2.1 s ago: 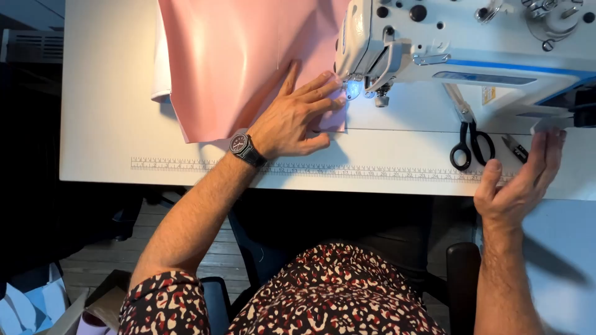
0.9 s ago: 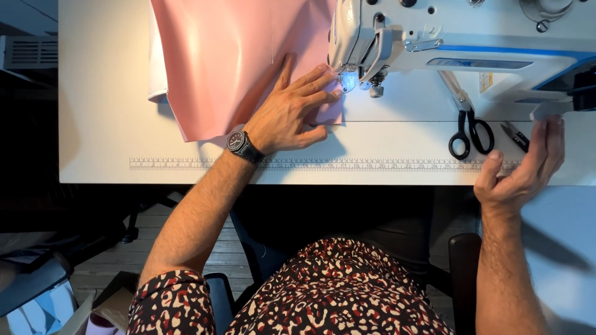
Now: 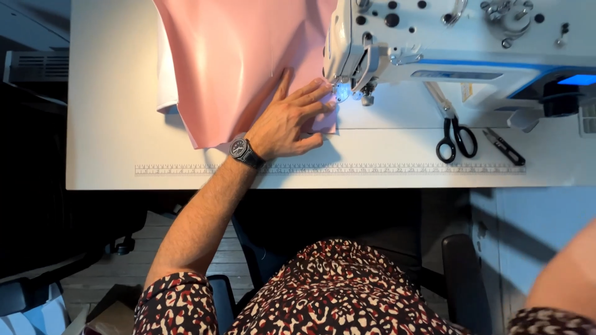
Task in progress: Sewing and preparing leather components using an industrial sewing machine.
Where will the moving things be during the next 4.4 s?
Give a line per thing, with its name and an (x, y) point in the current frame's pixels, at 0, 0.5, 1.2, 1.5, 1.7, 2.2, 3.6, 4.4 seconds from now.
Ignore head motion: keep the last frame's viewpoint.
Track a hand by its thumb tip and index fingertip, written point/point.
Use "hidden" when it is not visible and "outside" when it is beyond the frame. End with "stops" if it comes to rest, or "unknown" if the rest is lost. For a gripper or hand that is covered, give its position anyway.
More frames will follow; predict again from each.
pink and pale blue leather bag: (247, 58) (242, 58) (167, 116) (161, 113) stops
large black-handled scissors: (451, 122) (451, 122) (451, 130) (440, 140) (409, 159) (327, 164) (445, 129) (451, 137)
left hand: (321, 135)/(331, 105) (318, 137)/(328, 108) (283, 164)/(275, 153) (254, 115)/(249, 119) (242, 85)/(241, 99) (256, 118)/(250, 126) (319, 92)/(318, 87) (318, 93)/(316, 94)

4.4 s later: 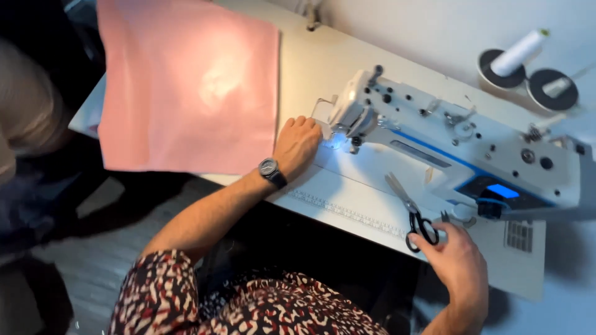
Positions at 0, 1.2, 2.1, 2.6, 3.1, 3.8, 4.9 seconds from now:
pink and pale blue leather bag: (189, 88) (189, 88) (176, 128) (131, 90) (190, 116) (194, 123) (203, 129)
left hand: (319, 138)/(317, 138) (311, 102)/(309, 101) (182, 212)/(180, 197) (46, 24)/(44, 23) unknown
right hand: (418, 239)/(442, 228) (332, 195)/(340, 173) (302, 165)/(319, 129) (291, 156)/(287, 150) (291, 207)/(282, 204) (268, 204)/(271, 192) (286, 182)/(286, 174)

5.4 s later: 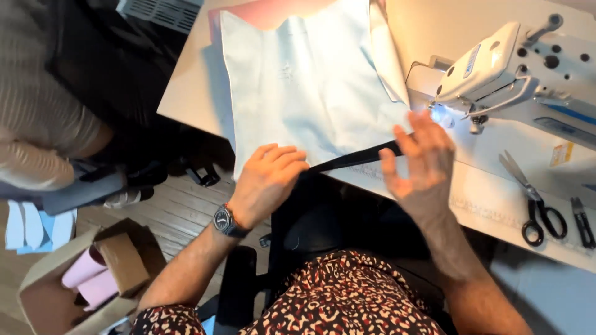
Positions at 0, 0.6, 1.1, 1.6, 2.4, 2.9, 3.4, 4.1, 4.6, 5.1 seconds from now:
pink and pale blue leather bag: (309, 88) (304, 91) (293, 105) (307, 97) (317, 97) (293, 100) (278, 97) (287, 53) stops
left hand: (297, 173)/(302, 164) (266, 159)/(262, 116) (225, 140)/(207, 138) (314, 57)/(331, 47) outside (239, 118)/(215, 96) (185, 151)/(180, 158) (197, 142)/(196, 134) (323, 221)/(331, 214) (472, 227)/(492, 220)
right hand: (393, 141)/(400, 122) (374, 158)/(390, 128) (392, 142)/(413, 135) (387, 166)/(402, 169) (404, 181)/(408, 173) (389, 164)/(387, 155) (374, 153)/(375, 143) (455, 228)/(455, 218) (479, 250)/(475, 235) (565, 206)/(570, 196)

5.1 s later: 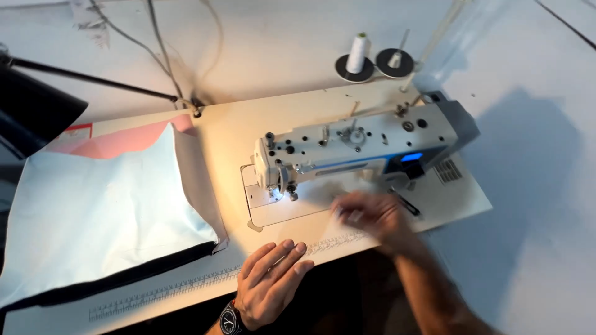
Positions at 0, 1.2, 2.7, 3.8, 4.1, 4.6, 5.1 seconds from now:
pink and pale blue leather bag: (107, 214) (107, 214) (131, 240) (115, 282) stops
large black-handled scissors: (366, 211) (366, 211) (366, 211) (361, 206) (363, 195) (362, 201) (290, 289)
left hand: (302, 270)/(301, 260) (225, 251)/(215, 248) (170, 289)/(152, 282) outside (202, 317)/(190, 317) (223, 313)/(219, 312) (209, 333)/(205, 332)
right hand: (342, 219)/(339, 212) (383, 150)/(377, 136) (175, 255)/(160, 244) (358, 222)/(363, 213) (381, 212)/(386, 205) (365, 225)/(376, 218) (311, 313)/(316, 320)

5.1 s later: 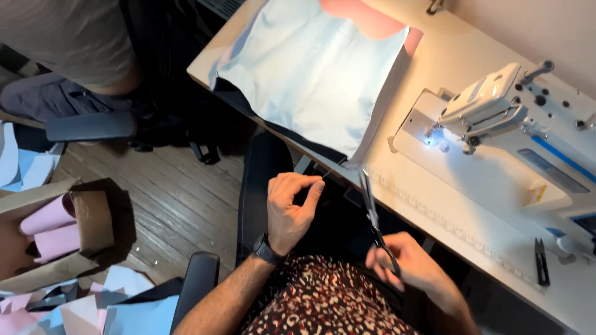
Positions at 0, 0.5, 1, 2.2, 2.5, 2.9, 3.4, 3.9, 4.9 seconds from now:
large black-handled scissors: (374, 223) (357, 205) (431, 231) (390, 199) (388, 192) (392, 188) (415, 260) (425, 260) (465, 211)
left hand: (322, 184)/(318, 181) (321, 185)/(317, 182) (230, 171)/(214, 159) (342, 201)/(337, 200) (351, 203)/(346, 203) (340, 200)/(336, 199) (275, 181)/(270, 167) (332, 188)/(341, 177) (313, 79)/(309, 68)
right hand: (384, 255)/(374, 264) (358, 234)/(360, 250) (428, 281)/(397, 270) (396, 222)/(420, 234) (395, 213)/(426, 223) (401, 215)/(429, 224) (466, 310)/(395, 283) (459, 323)/(391, 277) (460, 241)/(473, 238)

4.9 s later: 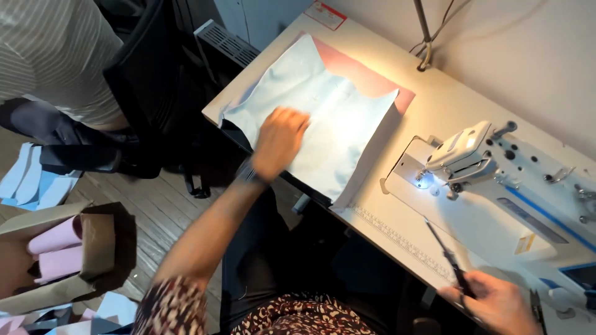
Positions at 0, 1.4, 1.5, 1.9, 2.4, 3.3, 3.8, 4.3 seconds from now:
pink and pale blue leather bag: (312, 121) (294, 110) (290, 111) (284, 112) (295, 122) (295, 122) (294, 118) (307, 122)
large black-handled scissors: (452, 261) (340, 76) (339, 72) (324, 93) (307, 225) (398, 197) (379, 188) (338, 83)
left hand: (308, 128)/(305, 118) (278, 171)/(278, 172) (266, 180)/(269, 180) (268, 212)/(273, 203) (274, 216)/(279, 212) (189, 243)/(178, 235) (289, 178)/(290, 182) (301, 132)/(287, 103)
right hand: (448, 292)/(461, 290) (338, 104)/(352, 109) (332, 99)/(343, 104) (319, 119)/(330, 117) (317, 250)/(322, 263) (391, 232)/(384, 223) (360, 219)/(366, 209) (320, 120)/(324, 106)

